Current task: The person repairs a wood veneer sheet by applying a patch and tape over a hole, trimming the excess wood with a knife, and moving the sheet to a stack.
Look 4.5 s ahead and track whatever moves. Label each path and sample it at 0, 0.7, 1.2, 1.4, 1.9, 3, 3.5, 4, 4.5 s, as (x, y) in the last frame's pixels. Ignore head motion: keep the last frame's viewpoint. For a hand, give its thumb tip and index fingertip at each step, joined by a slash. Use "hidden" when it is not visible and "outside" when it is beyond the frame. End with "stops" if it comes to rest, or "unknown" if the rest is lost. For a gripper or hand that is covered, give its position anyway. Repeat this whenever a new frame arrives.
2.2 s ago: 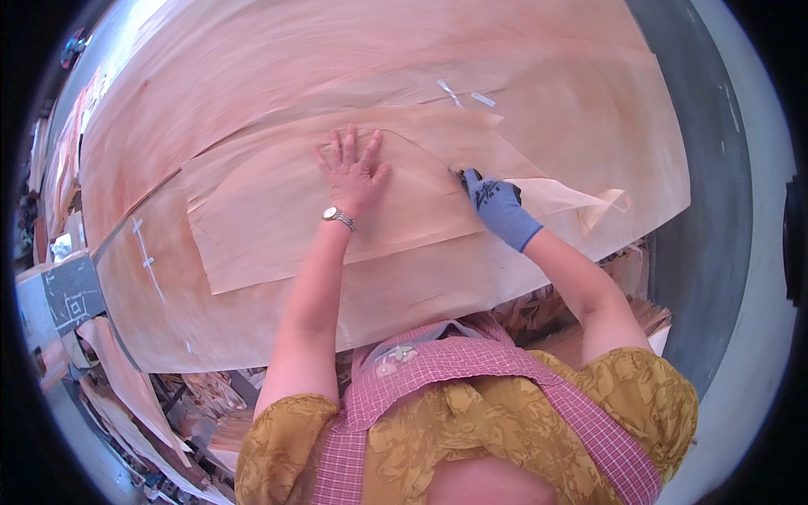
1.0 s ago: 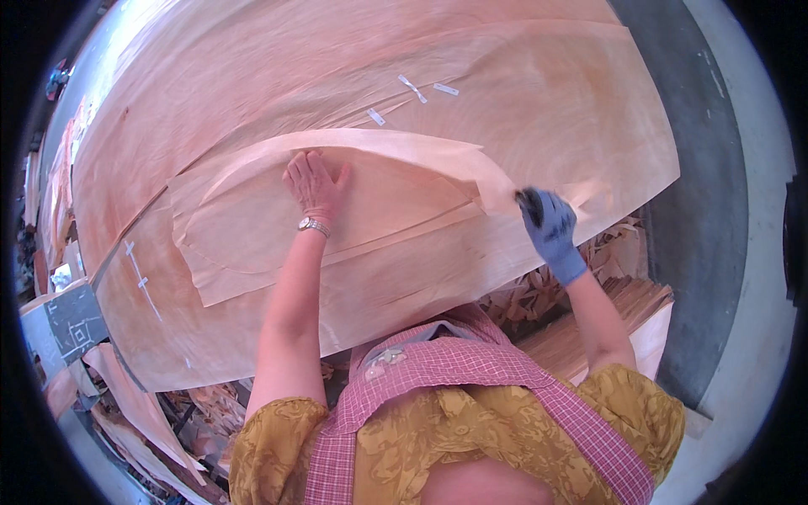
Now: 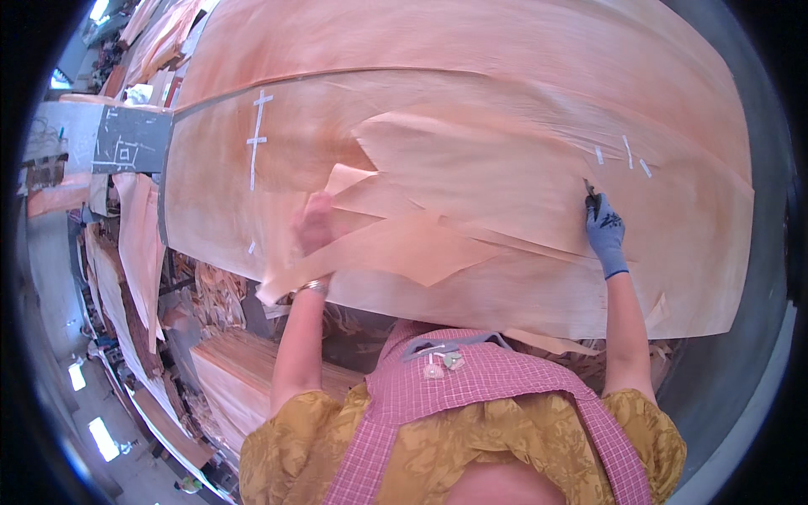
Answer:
utility knife: (590, 194) (592, 179) (595, 173) (586, 201) (325, 167) (71, 181) (91, 225) (157, 290) (339, 266)
long curved veneer offcut: (372, 246) (280, 321) (263, 365) (258, 322) hidden hidden hidden hidden hidden
white tape strip: hidden hidden hidden hidden (61, 168) (83, 186) (92, 212) (154, 275) (331, 212)
left hand: (341, 224)/(328, 196) (250, 358)/(242, 355) (250, 371)/(248, 368) (231, 328)/(231, 330) (95, 194)/(100, 189) (102, 194)/(109, 186) (77, 208)/(83, 198) (136, 265)/(154, 264) (337, 159)/(337, 155)
right hand: (590, 200)/(597, 204) (592, 186)/(599, 188) (590, 175)/(589, 185) (578, 205)/(586, 207) (315, 161)/(323, 166) (68, 184)/(72, 177) (90, 224)/(88, 221) (146, 284)/(149, 264) (321, 255)/(327, 248)

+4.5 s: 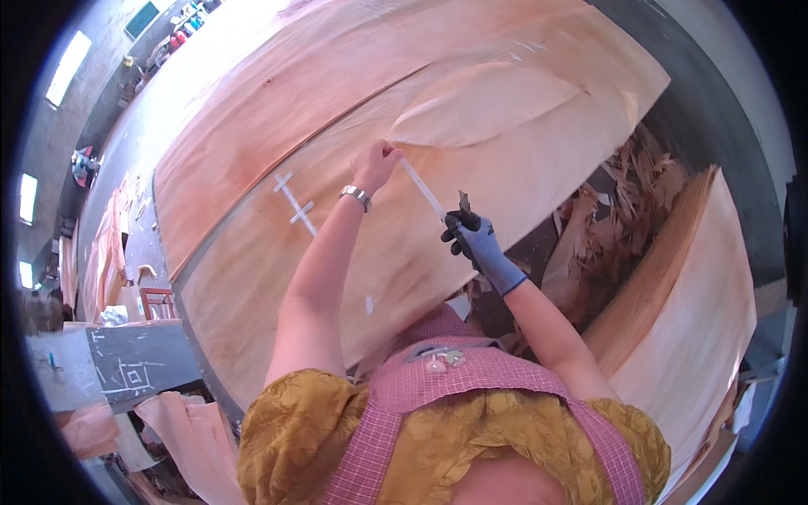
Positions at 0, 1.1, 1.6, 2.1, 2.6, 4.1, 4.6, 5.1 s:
utility knife: (466, 212) (481, 63) (513, 65) (516, 71) (511, 77) (553, 91) (706, 144) (598, 86)
oval veneer patch: (486, 105) (486, 105) (486, 105) (486, 105) (486, 105) (484, 95) (488, 98) (483, 128)
small veneer scrap: hidden hidden hidden hidden hidden (541, 99) (682, 131) (657, 145)
white tape strip: (423, 188) (469, 68) (492, 69) (495, 71) (497, 80) (543, 86) (564, 85) (585, 84)
left hand: (398, 150)/(392, 154) (385, 141)/(377, 139) (484, 89)/(479, 76) (485, 85)/(483, 69) (484, 85)/(486, 72) (531, 57)/(524, 60) (555, 58)/(551, 58) (572, 114)/(569, 94)
right hand: (447, 214)/(443, 215) (475, 65)/(476, 74) (503, 68)/(500, 72) (508, 76)/(505, 81) (506, 83)/(505, 87) (558, 95)/(554, 86) (698, 141)/(704, 140) (590, 85)/(587, 87)

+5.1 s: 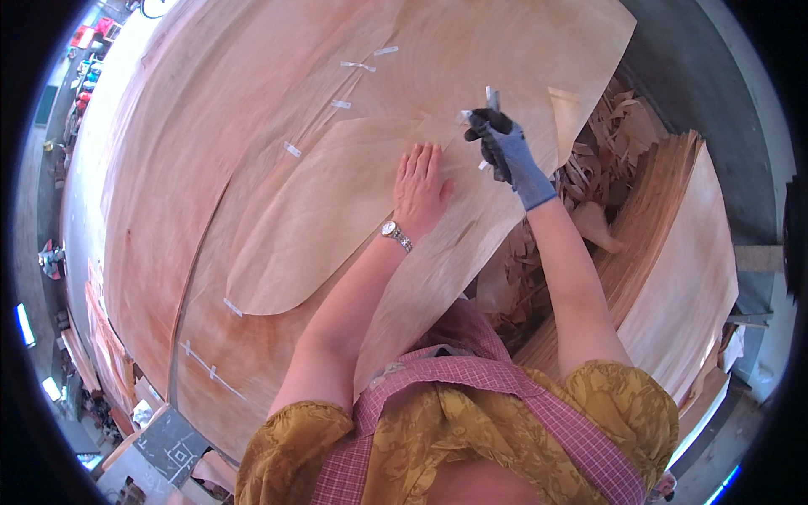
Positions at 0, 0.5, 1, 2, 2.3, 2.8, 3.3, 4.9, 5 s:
utility knife: (494, 114) (476, 104) (494, 139) (394, 220) (399, 229) (407, 227) (365, 235) (401, 460) (400, 463)
white tape strip: (467, 117) (451, 109) (464, 137) (378, 231) (383, 235) (394, 242) (338, 257) stops
left hand: (445, 181)/(437, 146) (438, 153)/(436, 124) (440, 138)/(455, 118) (323, 236)/(315, 209) (359, 259)/(354, 228) (385, 258)/(383, 236) (320, 294)/(298, 272) (269, 406)/(249, 396) (269, 407)/(249, 395)
right hand: (476, 119)/(473, 117) (460, 111)/(456, 107) (476, 146)/(474, 151) (383, 233)/(385, 237) (385, 242)/(389, 245) (396, 242)/(401, 245) (357, 253)/(358, 252) (395, 463)/(399, 461) (395, 466)/(398, 464)

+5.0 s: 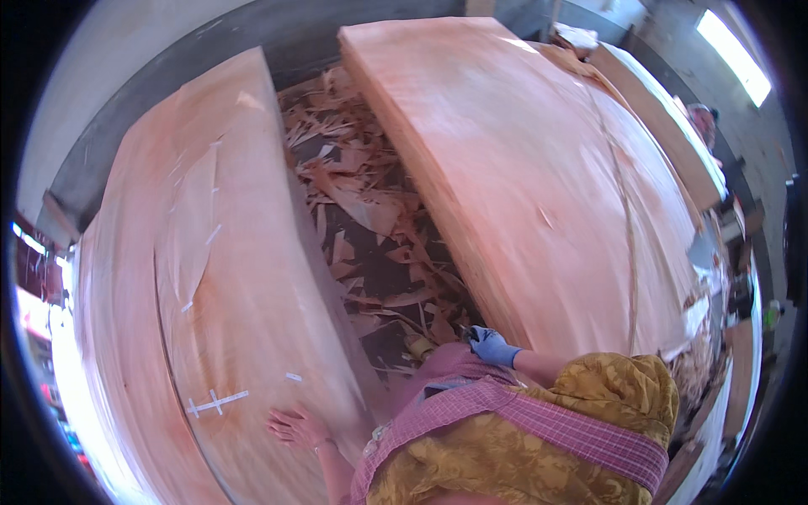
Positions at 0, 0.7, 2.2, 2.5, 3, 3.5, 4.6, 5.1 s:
utility knife: (470, 333) (613, 403) hidden hidden outside (445, 504) (654, 447) (718, 352)
large taped veneer sheet: (236, 265) (236, 265) (263, 449) (289, 498) (335, 461) (377, 429) (551, 422) (642, 327)
long bamboo stick: (622, 196) (638, 296) (411, 478) (411, 487) outside hidden (606, 445) hidden
left hand: (294, 406)/(270, 412) (334, 491)/(312, 491) outside outside (466, 475)/(458, 478) (503, 453)/(497, 452) (419, 490)/(400, 494) (480, 443)/(483, 435)
right hand: (470, 340)/(474, 338) (612, 406)/(616, 404) outside outside outside outside/(447, 495) (649, 452)/(645, 454) (715, 354)/(710, 356)

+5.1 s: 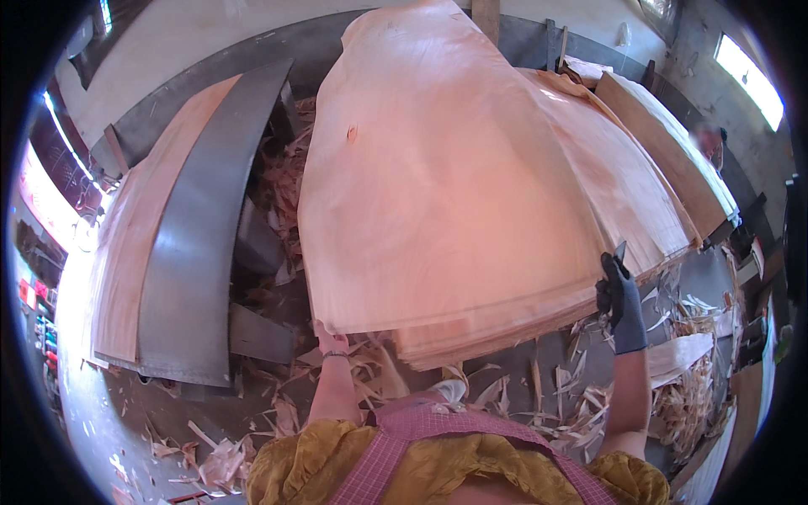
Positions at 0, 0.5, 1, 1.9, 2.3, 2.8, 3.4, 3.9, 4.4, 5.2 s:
utility knife: (619, 256) (653, 213) (647, 224) (633, 257) (625, 263) (632, 273) (628, 273) (632, 294) (666, 321) (689, 331)
large taped veneer sheet: (442, 183) (496, 156) (526, 159) (499, 212) (495, 231) (515, 243) (526, 248) (529, 209) (469, 157) (469, 157)
long bamboo stick: hidden hidden hidden hidden hidden hidden hidden (626, 280) (648, 271) (676, 239)
left hand: (313, 318)/(324, 319) (364, 296)/(371, 300) (406, 299)/(410, 304) (401, 322)/(401, 325) (414, 329)/(415, 335) (421, 338)/(422, 344) (406, 346)/(410, 354) (513, 316)/(496, 298) (512, 316)/(495, 297) (502, 316)/(488, 299)
right hand: (607, 254)/(605, 265) (645, 216)/(643, 220) (640, 224)/(637, 224) (624, 254)/(623, 252) (624, 265)/(626, 256) (627, 272)/(629, 263) (624, 273)/(626, 265) (628, 291)/(631, 290) (661, 317)/(665, 323) (684, 325)/(686, 331)

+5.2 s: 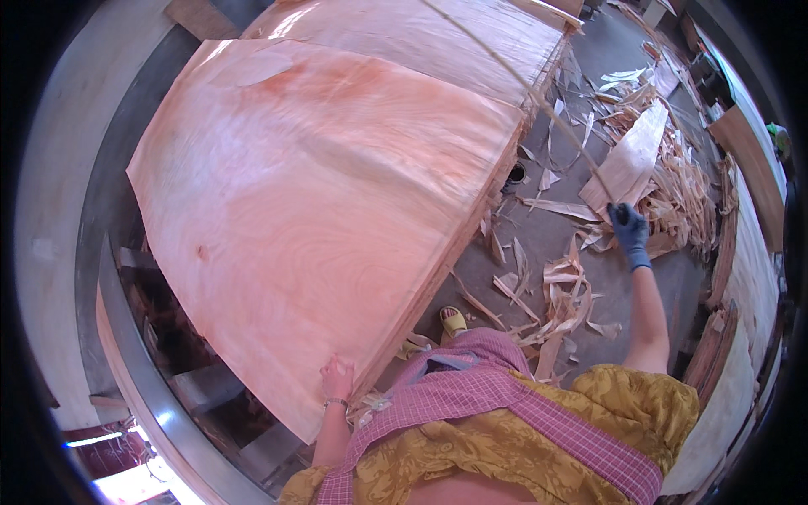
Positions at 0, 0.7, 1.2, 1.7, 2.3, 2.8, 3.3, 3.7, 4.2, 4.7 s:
utility knife: (622, 213) (373, 155) (307, 267) (220, 416) outside outside outside outside outside outside
long bamboo stick: (524, 86) (260, 123) (196, 233) (152, 407) outside outside (188, 498) outside outside outside
large reddish veneer sheet: (156, 419) (156, 419) (156, 419) (156, 419) (156, 419) (156, 419) (197, 501) (193, 504) outside outside
left hand: (352, 366)/(333, 355) (352, 365)/(325, 356) (342, 443)/(325, 436) (331, 498)/(329, 495) outside outside outside outside outside outside
right hand: (608, 208)/(617, 213) (361, 162)/(377, 169) (296, 273)/(312, 283) (217, 421)/(227, 422) outside outside/(227, 498) outside outside outside outside

